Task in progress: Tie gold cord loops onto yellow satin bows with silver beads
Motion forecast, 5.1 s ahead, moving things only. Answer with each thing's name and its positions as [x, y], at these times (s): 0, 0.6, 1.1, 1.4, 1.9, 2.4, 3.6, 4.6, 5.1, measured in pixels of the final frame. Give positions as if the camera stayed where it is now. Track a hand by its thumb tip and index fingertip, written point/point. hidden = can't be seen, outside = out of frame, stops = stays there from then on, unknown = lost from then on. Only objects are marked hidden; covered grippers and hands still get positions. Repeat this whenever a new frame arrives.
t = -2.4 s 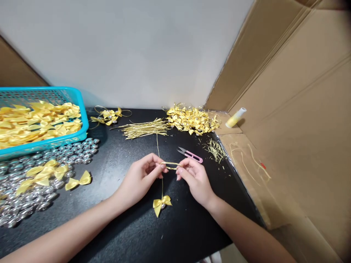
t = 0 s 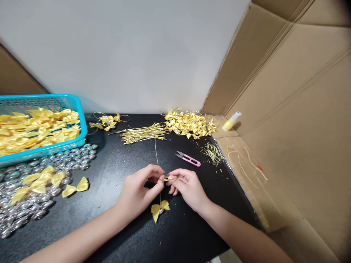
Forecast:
yellow satin bow with silver bead: [160, 209] [160, 209] [160, 209] [161, 209] [163, 194] [161, 194] [160, 196] [160, 192] [160, 191]
gold cord loop: [169, 178] [171, 182] [169, 181] [169, 185] [172, 198] [170, 199] [165, 206] [168, 197] [165, 195]
left hand: [161, 180]/[162, 179] [165, 180]/[165, 182] [163, 180]/[163, 182] [155, 210]/[152, 198] [161, 198]/[159, 202] [163, 191]/[159, 203] [161, 192]/[157, 200] [166, 196]/[159, 198] [165, 193]/[161, 197]
right hand: [166, 179]/[167, 180] [168, 179]/[170, 182] [170, 179]/[171, 181] [170, 184]/[171, 186] [172, 196]/[171, 200] [170, 190]/[168, 197] [166, 200]/[163, 207] [167, 189]/[166, 194] [167, 189]/[166, 195]

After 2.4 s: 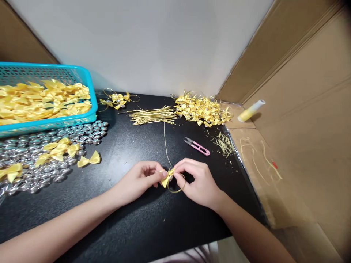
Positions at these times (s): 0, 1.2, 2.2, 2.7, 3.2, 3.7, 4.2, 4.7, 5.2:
yellow satin bow with silver bead: [168, 177] [167, 179] [167, 174] [167, 174] [167, 173] [166, 178] [162, 172] [158, 162] [158, 160]
gold cord loop: [176, 183] [170, 189] [174, 180] [171, 178] [165, 176] [168, 175] [164, 161] [156, 153] [154, 152]
yellow thread with needle: [166, 148] [166, 148] [166, 148] [166, 148] [166, 148] [166, 148] [166, 148] [188, 164] [216, 157]
left hand: [170, 174]/[164, 185] [167, 175]/[163, 182] [172, 179]/[165, 180] [171, 176]/[167, 180] [168, 176]/[161, 182] [165, 182]/[159, 192] [167, 171]/[159, 178] [162, 161]/[154, 168] [161, 159]/[154, 165]
right hand: [177, 174]/[174, 181] [172, 183]/[168, 189] [173, 173]/[173, 178] [173, 172]/[172, 178] [173, 173]/[175, 182] [171, 175]/[171, 179] [168, 179]/[168, 183] [228, 167]/[223, 172] [291, 146]/[279, 155]

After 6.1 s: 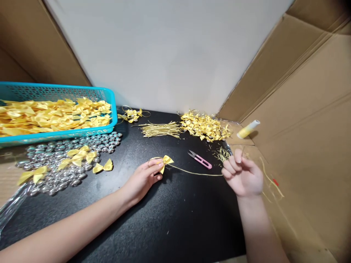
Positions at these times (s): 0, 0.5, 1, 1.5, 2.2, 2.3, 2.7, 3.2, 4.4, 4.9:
yellow satin bow with silver bead: [165, 162] [164, 163] [165, 164] [165, 163] [171, 172] [172, 172] [172, 175] [171, 177] [172, 178] [173, 182]
gold cord loop: [156, 159] [157, 159] [158, 160] [154, 163] [164, 166] [164, 167] [162, 170] [163, 169] [162, 172] [163, 174]
yellow thread with needle: [197, 174] [194, 169] [192, 172] [186, 172] [178, 177] [178, 177] [179, 178] [179, 182] hidden hidden
left hand: [166, 164]/[162, 165] [166, 165]/[160, 166] [167, 165]/[159, 168] [165, 165]/[164, 165] [173, 172]/[169, 176] [174, 172]/[169, 177] [174, 175]/[169, 179] [173, 177]/[169, 179] [174, 179]/[170, 182] [175, 182]/[169, 187]
right hand: [238, 156]/[239, 163] [217, 155]/[220, 160] [207, 159]/[211, 163] [192, 167]/[195, 171] [184, 178]/[186, 188] [184, 178]/[186, 188] [182, 179]/[184, 189] [182, 181]/[185, 191] [183, 183]/[187, 192] [183, 186]/[188, 195]

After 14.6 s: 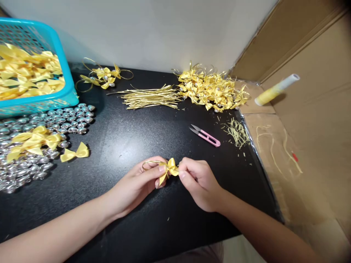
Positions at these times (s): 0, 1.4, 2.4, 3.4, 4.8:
yellow satin bow with silver bead: [168, 170] [171, 176] [169, 170] [169, 177] [175, 140]
gold cord loop: [153, 165] [155, 174] [155, 169] [162, 167] [168, 136]
yellow thread with needle: hidden [181, 166] hidden hidden [191, 163]
left hand: [169, 168]/[167, 175] [174, 176]/[167, 181] [173, 171]/[167, 177] [175, 172]/[168, 179] [180, 141]/[173, 148]
right hand: [179, 173]/[187, 184] [185, 177]/[196, 186] [179, 167]/[180, 177] [175, 169]/[171, 174] [202, 160]/[188, 161]

